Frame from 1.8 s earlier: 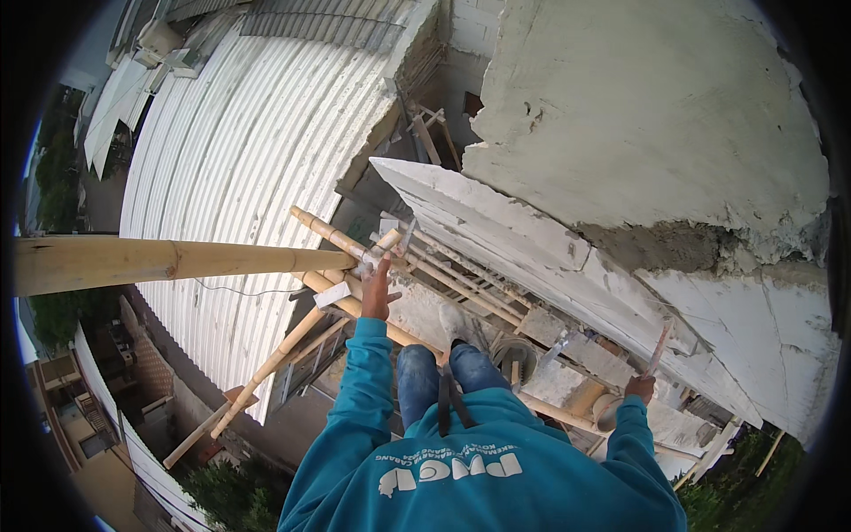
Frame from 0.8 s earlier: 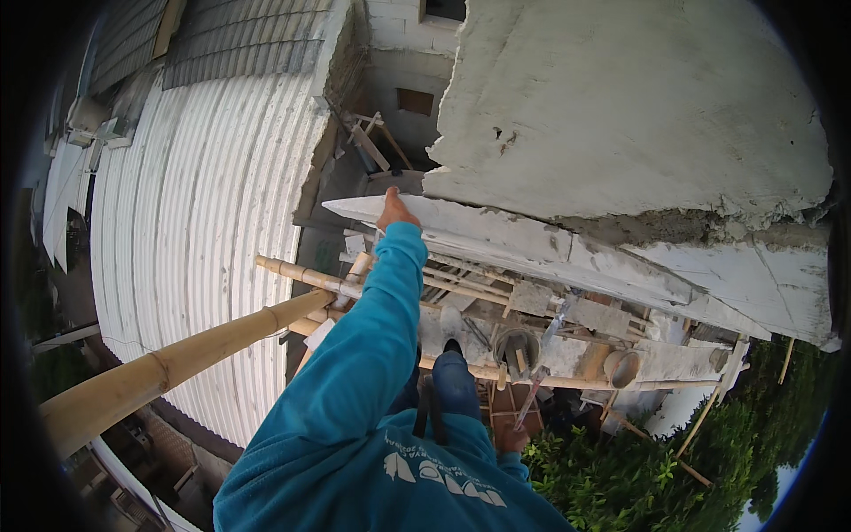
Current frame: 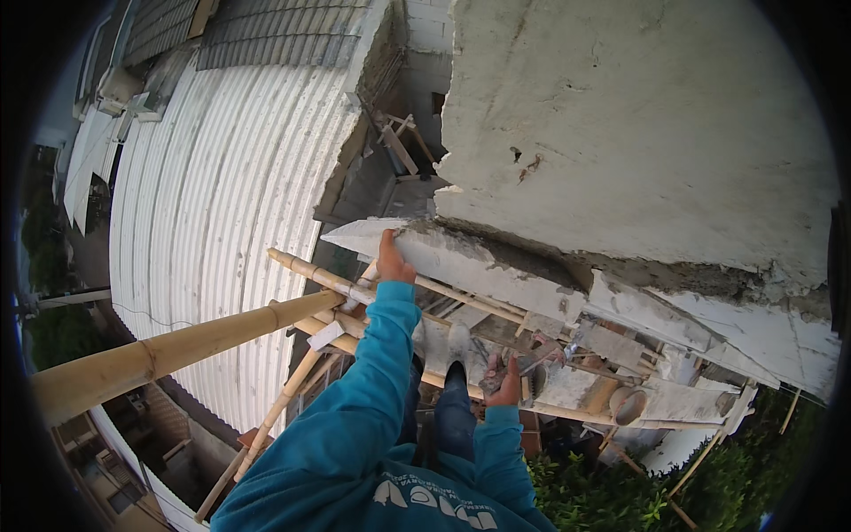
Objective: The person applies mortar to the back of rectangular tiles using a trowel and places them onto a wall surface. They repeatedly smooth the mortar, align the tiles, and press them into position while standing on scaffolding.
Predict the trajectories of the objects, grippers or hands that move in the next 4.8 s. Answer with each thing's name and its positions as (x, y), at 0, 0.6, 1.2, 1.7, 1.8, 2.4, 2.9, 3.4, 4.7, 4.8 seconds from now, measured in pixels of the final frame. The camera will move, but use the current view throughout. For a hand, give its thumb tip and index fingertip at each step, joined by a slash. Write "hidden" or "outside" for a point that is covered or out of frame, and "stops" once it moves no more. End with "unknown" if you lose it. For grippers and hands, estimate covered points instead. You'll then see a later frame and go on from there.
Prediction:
pale grey rectangular tile slab: (463, 263) (463, 262) (465, 249) (465, 249) (466, 249) (462, 256) (450, 268) (424, 308) (358, 384) (357, 383)
claw hammer with red-marked handle: (528, 363) (546, 328) (548, 315) (552, 319) (554, 317) (550, 323) (548, 335) (544, 366) (444, 319) (438, 317)
left hand: (388, 227)/(398, 228) (399, 227)/(395, 221) (402, 204)/(403, 215) (400, 205)/(400, 222) (398, 205)/(399, 221) (389, 214)/(397, 218) (375, 235)/(383, 231) (362, 344)/(365, 328) (356, 404)/(359, 402) (354, 403)/(356, 401)
right hand: (517, 357)/(508, 354) (551, 307)/(545, 302) (551, 288)/(544, 284) (548, 292)/(539, 286) (548, 291)/(539, 285) (545, 298)/(536, 292) (542, 316)/(535, 310) (538, 350)/(531, 345) (437, 339)/(443, 340) (442, 341)/(450, 336)

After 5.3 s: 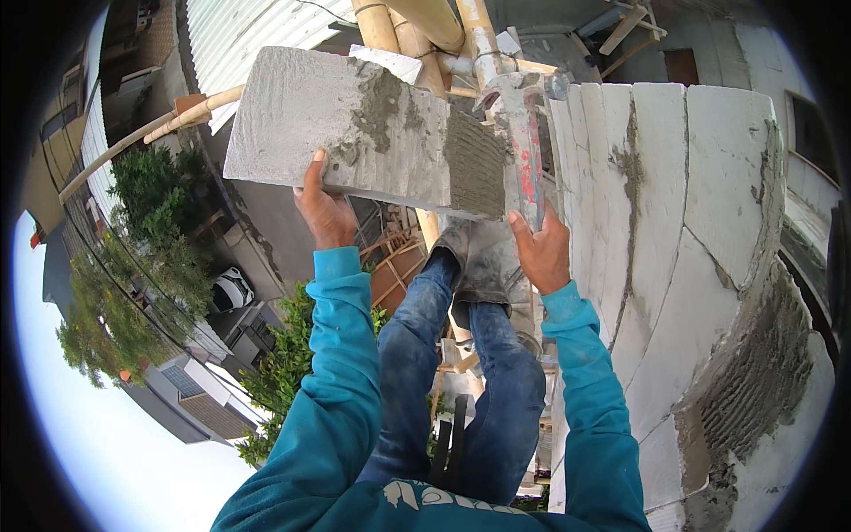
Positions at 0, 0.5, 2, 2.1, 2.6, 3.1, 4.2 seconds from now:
pale grey rectangular tile slab: (370, 129) (355, 135) (359, 145) (359, 149) (354, 151) stops
claw hammer with red-marked handle: (527, 157) (519, 177) (501, 167) (526, 188) (517, 194) (510, 208) (494, 204)
left hand: (320, 160)/(309, 149) (322, 166)/(307, 152) (310, 181)/(303, 167) (313, 183)/(304, 171) (312, 182)/(307, 168) (315, 179)/(301, 164) (317, 174)/(303, 160)
right hand: (515, 214)/(528, 201) (529, 212)/(537, 198) (519, 198)/(524, 181) (534, 217)/(539, 198) (536, 223)/(540, 206) (532, 239)/(535, 223) (514, 238)/(515, 224)

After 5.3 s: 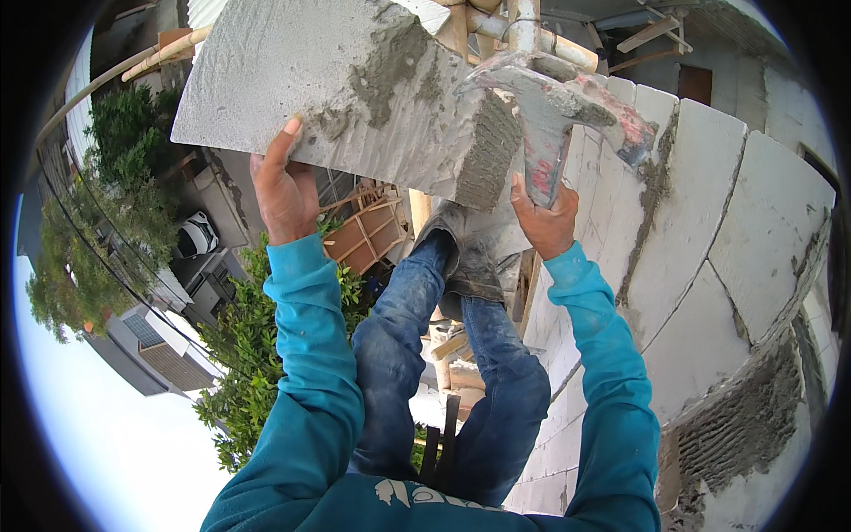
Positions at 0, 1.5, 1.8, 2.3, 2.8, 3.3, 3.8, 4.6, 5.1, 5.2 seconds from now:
pale grey rectangular tile slab: (348, 96) (372, 91) (405, 93) (420, 130) (427, 133) (428, 133) (405, 119) (526, 341) (729, 407) (746, 405)
claw hammer with red-marked handle: (545, 133) (567, 224) (555, 271) (526, 265) (481, 292) (503, 275) (509, 283) hidden hidden hidden
left hand: (292, 128)/(277, 108) (301, 127)/(284, 107) (349, 123)/(324, 100) (329, 136)/(331, 126) (321, 127)/(318, 113) (311, 132)/(314, 118) (316, 133)/(320, 121) (325, 352)/(354, 291) unknown
right hand: (511, 202)/(520, 181) (553, 267)/(564, 262) (528, 282)/(526, 285) (505, 270)/(494, 274) (459, 298)/(465, 308) (484, 265)/(493, 265) (513, 192)/(475, 181) (554, 407)/(521, 370) (642, 466)/(614, 426) (660, 468)/(632, 428)

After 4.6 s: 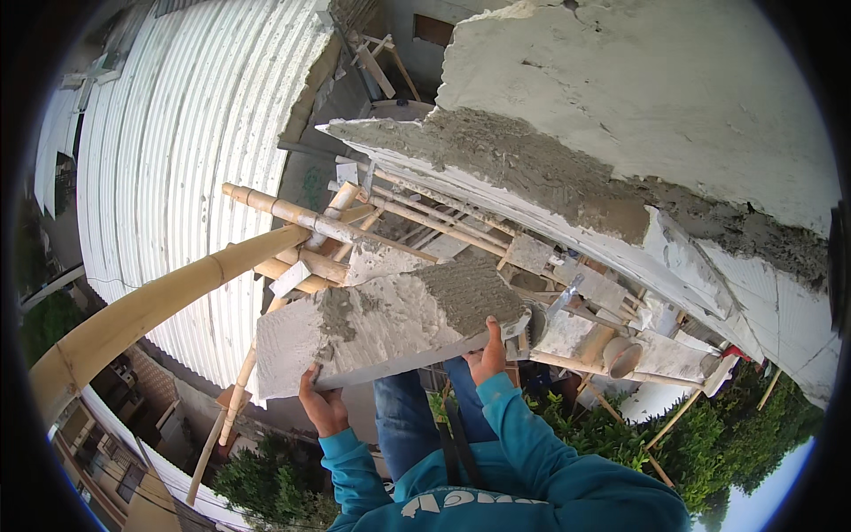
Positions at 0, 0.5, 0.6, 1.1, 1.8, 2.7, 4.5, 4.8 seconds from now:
pale grey rectangular tile slab: (390, 326) (417, 235) (420, 218) (453, 177) (459, 152) (472, 157) (453, 155) (472, 152)
left hand: (308, 369)/(313, 360) (281, 241)/(290, 227) (280, 214)/(294, 200) (325, 128)/(338, 128) (386, 119)/(362, 99) (384, 139)/(410, 120) (392, 104)/(397, 113) (403, 103)/(406, 115)
right hand: (491, 317)/(484, 323) (544, 271)/(524, 280) (551, 254)/(528, 265) (571, 208)/(555, 249) (581, 193)/(568, 218) (575, 190)/(559, 206) (508, 223)/(489, 205) (528, 209)/(512, 195)

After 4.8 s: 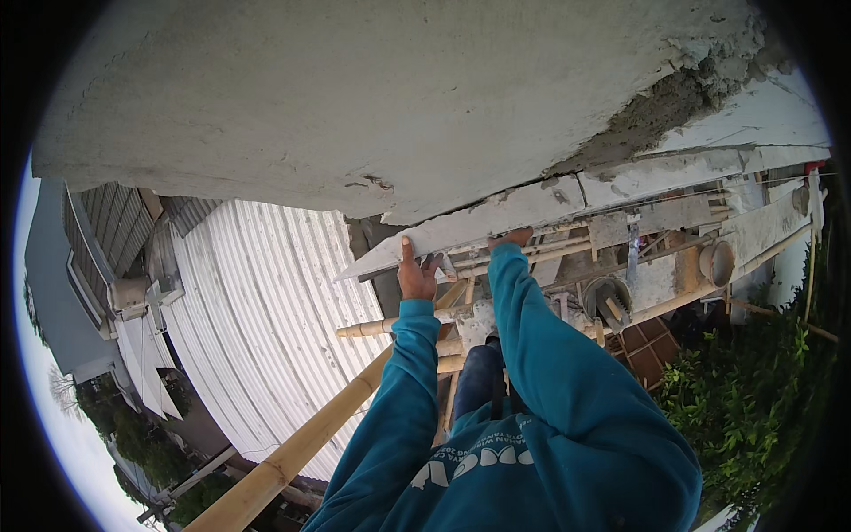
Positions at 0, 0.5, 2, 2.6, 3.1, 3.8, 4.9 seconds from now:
pale grey rectangular tile slab: (465, 226) (460, 231) (459, 245) (459, 246) (459, 245) (461, 251) (466, 228)
left hand: (402, 240)/(412, 238) (390, 235)/(402, 238) (408, 239)/(406, 247) (402, 239)/(405, 246) (400, 243)/(407, 250) (404, 249)/(416, 251) (428, 251)/(442, 231)
right hand: (531, 227)/(519, 223) (542, 191)/(541, 203) (575, 206)/(572, 205) (574, 209)/(573, 208) (575, 201)/(574, 202) (582, 208)/(574, 210) (551, 190)/(547, 195)

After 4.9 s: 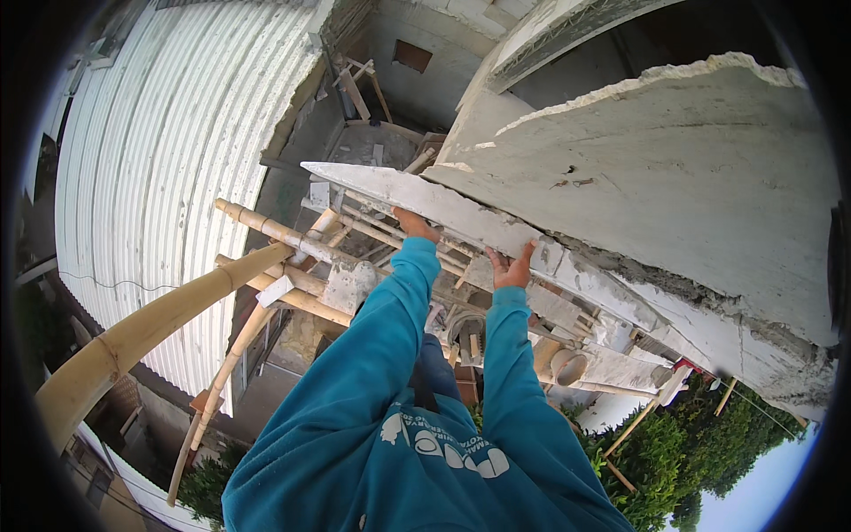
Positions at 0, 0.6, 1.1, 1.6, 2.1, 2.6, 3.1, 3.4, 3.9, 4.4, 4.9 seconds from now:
pale grey rectangular tile slab: (439, 209) (446, 209) (462, 207) stops
claw hammer with red-marked handle: hidden hidden (427, 329) (427, 329) (427, 329) (422, 316) (435, 319) (457, 321) (472, 326) (462, 306) (467, 284)
left hand: (394, 201)/(414, 193) (435, 198)/(420, 195) (434, 177)/(426, 182) (434, 171)/(419, 177) (434, 173)/(414, 166) (434, 175)/(413, 171) (443, 184)/(428, 184) (439, 186)/(425, 186) (446, 193)/(439, 192) (444, 193)/(440, 192) (444, 222)/(441, 190)
right hand: (536, 243)/(521, 240) (491, 294)/(494, 291) (408, 390)/(403, 396) (402, 377)/(401, 377) (394, 352)/(396, 355) (404, 327)/(414, 328) (417, 325)/(425, 328) (433, 327)/(431, 327) (450, 330)/(446, 332) (459, 309)/(456, 303) (471, 274)/(471, 276)

